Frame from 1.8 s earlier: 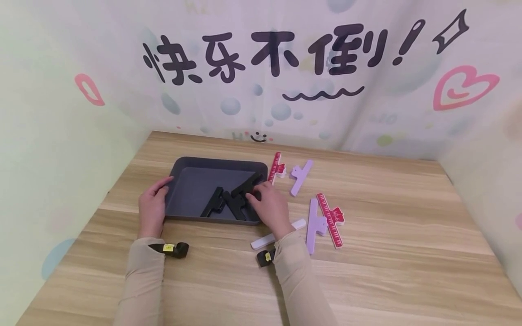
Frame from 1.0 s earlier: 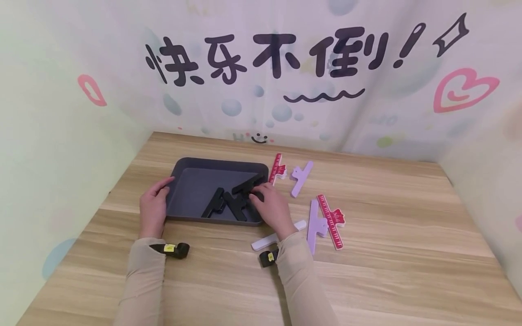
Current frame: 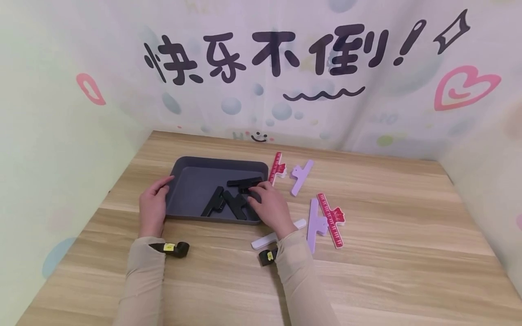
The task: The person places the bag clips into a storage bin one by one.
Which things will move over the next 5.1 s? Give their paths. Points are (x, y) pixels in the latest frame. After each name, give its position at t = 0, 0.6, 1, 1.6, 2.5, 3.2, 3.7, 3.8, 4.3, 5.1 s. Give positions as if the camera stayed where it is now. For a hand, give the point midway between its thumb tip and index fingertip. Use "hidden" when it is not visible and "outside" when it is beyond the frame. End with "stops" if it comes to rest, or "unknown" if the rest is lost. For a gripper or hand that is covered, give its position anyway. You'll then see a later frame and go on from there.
right hand: (248, 195) (250, 193) (254, 188) (275, 178) (289, 173) (294, 174) (295, 174) (296, 174) (304, 177) (306, 174)

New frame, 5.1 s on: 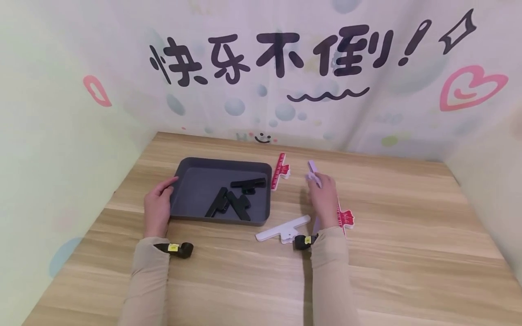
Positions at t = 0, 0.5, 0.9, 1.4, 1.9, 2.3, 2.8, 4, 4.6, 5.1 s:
lavender bag clip: (314, 175) (310, 175) (301, 177) (305, 185) (308, 185) (307, 185) (307, 185) (300, 178) (282, 174) (271, 180)
right hand: (310, 175) (301, 177) (296, 181) (298, 188) (302, 187) (305, 181) (310, 178) (304, 173) (288, 170) (277, 174)

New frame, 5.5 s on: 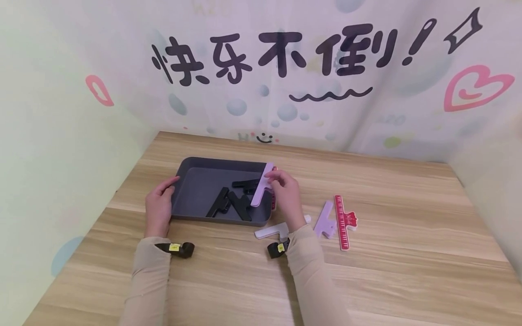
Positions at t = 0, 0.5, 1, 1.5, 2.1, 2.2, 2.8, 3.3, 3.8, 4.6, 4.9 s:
lavender bag clip: (263, 185) (263, 185) (263, 185) (264, 182) (262, 181) (262, 181) (252, 179) (247, 185) (242, 188) stops
right hand: (270, 178) (268, 180) (267, 180) (268, 178) (265, 179) (265, 179) (254, 180) (250, 186) (245, 188) stops

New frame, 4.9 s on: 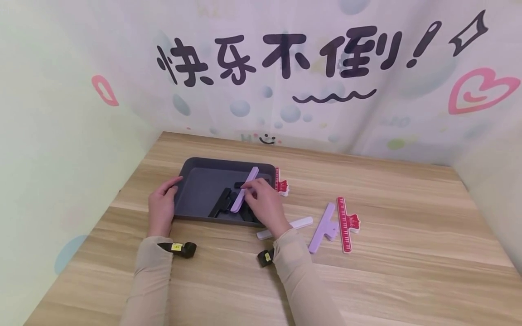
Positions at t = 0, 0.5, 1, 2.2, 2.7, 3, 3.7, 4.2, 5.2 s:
right hand: (244, 191) (246, 189) (242, 192) (239, 198) (237, 196) (236, 202) stops

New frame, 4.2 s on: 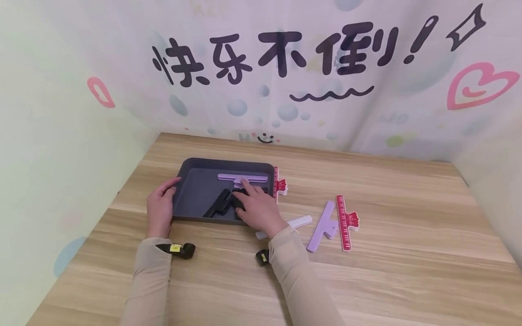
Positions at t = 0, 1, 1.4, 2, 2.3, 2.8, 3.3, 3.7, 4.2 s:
right hand: (234, 201) (235, 200) (234, 200) (246, 186) (264, 180) (281, 177) (283, 184) stops

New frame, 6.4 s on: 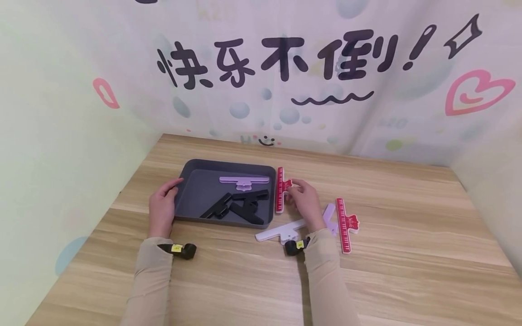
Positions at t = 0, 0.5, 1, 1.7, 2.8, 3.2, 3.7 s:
red and white bag clip: (282, 188) (285, 183) (285, 182) (280, 181) (262, 189) stops
right hand: (288, 183) (293, 179) (293, 178) (288, 176) (268, 181) stops

